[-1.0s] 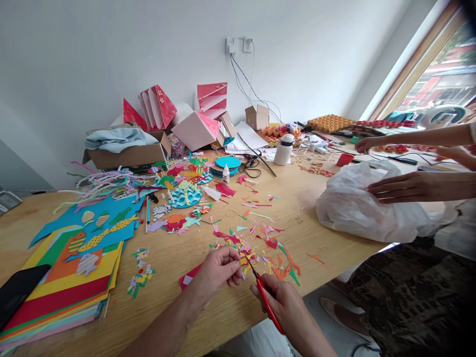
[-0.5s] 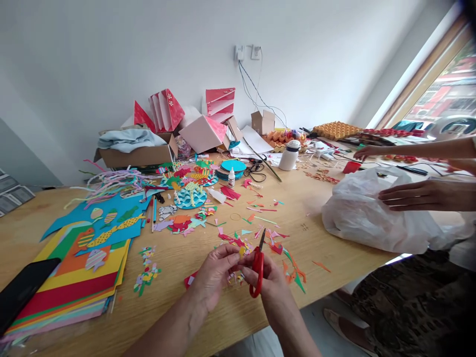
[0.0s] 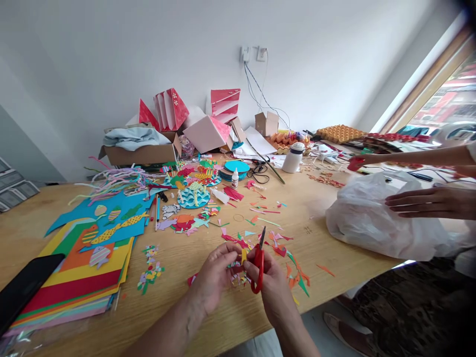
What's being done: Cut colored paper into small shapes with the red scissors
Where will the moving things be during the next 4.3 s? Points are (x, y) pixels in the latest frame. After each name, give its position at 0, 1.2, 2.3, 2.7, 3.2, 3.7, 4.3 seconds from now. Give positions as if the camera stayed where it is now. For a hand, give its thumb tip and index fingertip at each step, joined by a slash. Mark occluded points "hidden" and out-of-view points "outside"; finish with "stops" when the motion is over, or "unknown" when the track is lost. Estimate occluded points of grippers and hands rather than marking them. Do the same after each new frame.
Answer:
red-handled scissors: (259, 260) (246, 281) (247, 279) (247, 279) (247, 282) (254, 251) (250, 251)
small yellow paper piece: (244, 255) (236, 242) (238, 247) (235, 247) (232, 246) (233, 247) (234, 250)
left hand: (239, 254)/(241, 254) (237, 246)/(235, 251) (241, 251)/(239, 255) (237, 248)/(234, 252) (232, 244)/(230, 249) (232, 247)/(230, 252) (235, 250)/(233, 255)
right hand: (243, 262)/(249, 260) (234, 274)/(238, 281) (236, 272)/(243, 285) (236, 274)/(247, 289) (236, 277)/(252, 291) (237, 256)/(243, 254) (236, 252)/(240, 252)

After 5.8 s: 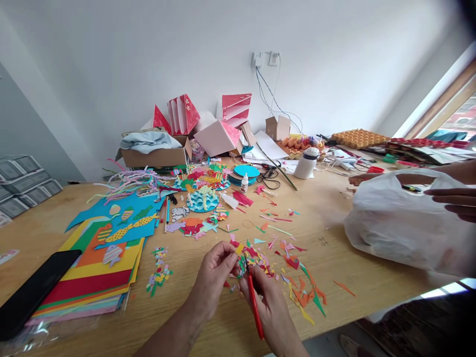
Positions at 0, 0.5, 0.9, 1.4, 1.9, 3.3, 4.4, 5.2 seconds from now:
red-handled scissors: (251, 290) (250, 290) (251, 290) (252, 291) (251, 291) (258, 260) (248, 291) (250, 292)
small yellow paper piece: (239, 249) (243, 252) (246, 254) (244, 257) (240, 257) (237, 261) stops
left hand: (240, 254)/(238, 260) (245, 257)/(242, 263) (248, 260)/(244, 265) (245, 259)/(242, 265) (240, 256)/(237, 261) (239, 262)/(236, 267) (238, 258)/(235, 263) (241, 262)/(237, 266)
right hand: (241, 279)/(248, 291) (239, 282)/(241, 289) (240, 282)/(246, 295) (241, 286)/(250, 300) (240, 286)/(254, 302) (243, 262)/(246, 261) (237, 287)/(247, 300) (239, 293)/(251, 303)

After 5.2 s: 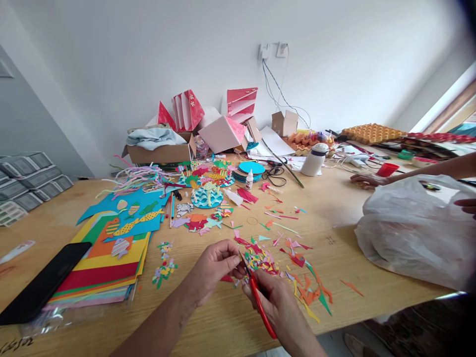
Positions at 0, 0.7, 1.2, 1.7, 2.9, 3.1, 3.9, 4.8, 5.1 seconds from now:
red-handled scissors: (254, 289) (255, 290) (254, 290) (254, 290) (255, 292) (255, 293) (260, 296) (303, 290) (307, 303)
left hand: (245, 258)/(242, 262) (242, 258)/(239, 259) (240, 256)/(237, 258) (241, 256)/(236, 260) (242, 259)/(238, 263) (241, 258)/(236, 262) (162, 263)/(167, 269) (185, 263)/(187, 267) (236, 279)/(241, 286)
right hand: (243, 289)/(255, 299) (245, 289)/(258, 302) (245, 288)/(259, 303) (244, 288)/(260, 305) (245, 291)/(261, 308) (245, 291)/(261, 308) (249, 289)/(259, 301) (291, 290)/(295, 292) (305, 311)/(305, 312)

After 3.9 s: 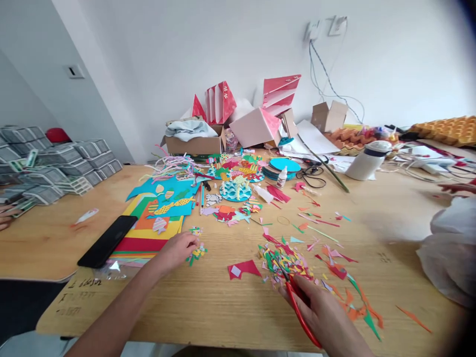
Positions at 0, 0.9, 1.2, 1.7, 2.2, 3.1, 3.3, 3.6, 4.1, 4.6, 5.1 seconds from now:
red-handled scissors: (293, 297) (347, 304) (350, 318) (337, 313) (337, 313) (307, 256) (310, 257) (322, 258) (303, 287) stops
small yellow paper piece: hidden hidden hidden hidden hidden (291, 253) (294, 253) (299, 256) (299, 246) (301, 249) (300, 251)
left hand: (195, 245)/(198, 251) (216, 248)/(218, 253) (268, 274)/(273, 282) (274, 261)/(280, 264) (275, 261)/(279, 266) (292, 257)/(292, 256) (293, 258)/(294, 256) (300, 259)/(299, 261) (301, 248)/(294, 255) (304, 254)/(299, 260) (303, 254)/(300, 260)
right hand: (282, 287)/(291, 302) (331, 300)/(335, 303) (346, 326)/(346, 327) (329, 314)/(333, 321) (329, 311)/(333, 321) (296, 258)/(299, 257) (298, 257)/(302, 258) (304, 255)/(311, 258) (293, 277)/(298, 288) (291, 273)/(301, 291) (293, 277)/(307, 298)

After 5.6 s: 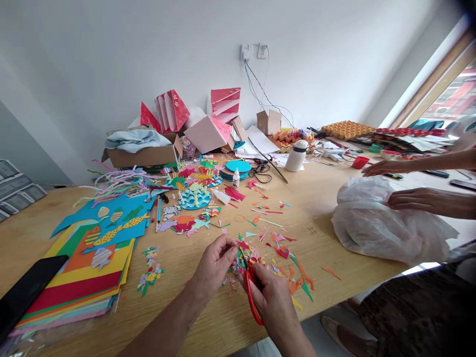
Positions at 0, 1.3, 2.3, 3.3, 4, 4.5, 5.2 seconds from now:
red-handled scissors: (249, 279) (245, 251) (248, 262) (240, 280) (240, 280) (241, 280) (246, 273)
small yellow paper piece: (239, 246) (235, 246) (233, 248) stops
left hand: (240, 247)/(238, 254) (235, 261)/(240, 246) (234, 250)/(231, 255) (231, 249)/(229, 254) (233, 250)/(229, 254) (233, 251)/(230, 255) (231, 247)/(226, 250)
right hand: (242, 275)/(254, 292) (239, 257)/(240, 259) (239, 255)/(244, 263) (230, 275)/(238, 285) (230, 274)/(238, 286) (232, 276)/(244, 291) (235, 270)/(241, 279)

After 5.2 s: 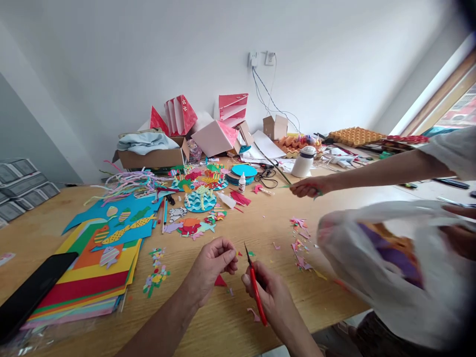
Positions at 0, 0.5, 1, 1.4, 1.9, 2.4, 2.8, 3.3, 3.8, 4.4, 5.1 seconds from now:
red-handled scissors: (254, 280) (247, 263) (247, 265) (252, 260) (253, 259) (263, 259) (255, 257) (252, 282) (242, 286) (245, 286) (247, 290)
left hand: (239, 252)/(234, 255) (238, 264)/(238, 267) (238, 268)/(236, 268) (239, 262)/(242, 265) (238, 260)/(239, 264) (241, 258)/(238, 260) (241, 260)/(240, 264) (234, 250)/(233, 257) (235, 252)/(233, 258) (235, 254)/(236, 260) (239, 255)/(239, 262)
right hand: (242, 276)/(248, 285) (240, 264)/(239, 265) (242, 264)/(241, 268) (244, 259)/(244, 262) (242, 258)/(243, 262) (246, 257)/(249, 255) (243, 257)/(245, 258) (242, 274)/(247, 285) (234, 279)/(245, 290) (234, 281)/(248, 295) (238, 284)/(251, 295)

